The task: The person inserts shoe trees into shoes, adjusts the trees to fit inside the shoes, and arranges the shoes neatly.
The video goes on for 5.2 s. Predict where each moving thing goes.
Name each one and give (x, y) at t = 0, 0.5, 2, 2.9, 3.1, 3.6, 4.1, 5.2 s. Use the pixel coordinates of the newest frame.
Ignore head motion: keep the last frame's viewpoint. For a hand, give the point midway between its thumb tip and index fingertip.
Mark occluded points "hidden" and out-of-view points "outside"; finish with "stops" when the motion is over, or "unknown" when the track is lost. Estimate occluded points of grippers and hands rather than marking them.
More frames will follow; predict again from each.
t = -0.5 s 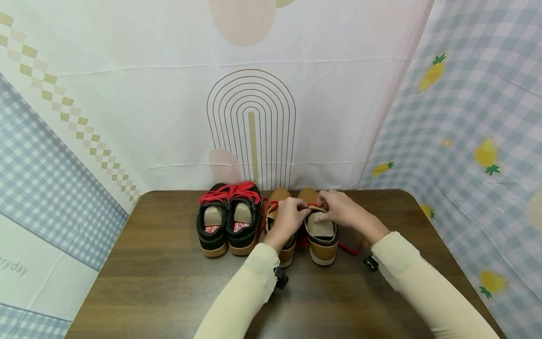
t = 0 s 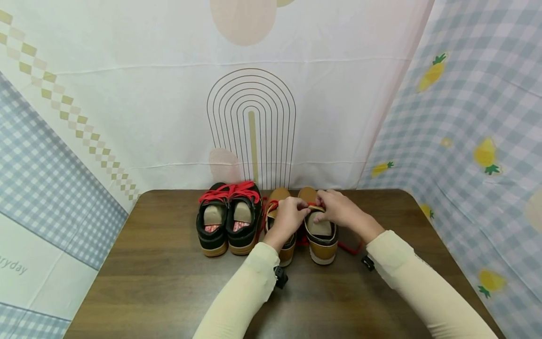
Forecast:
left hand: (312, 208) (312, 208) (312, 207) (310, 205) (305, 202) (292, 217) (292, 213) (281, 210)
right hand: (318, 214) (318, 214) (317, 213) (319, 212) (321, 210) (326, 213) stops

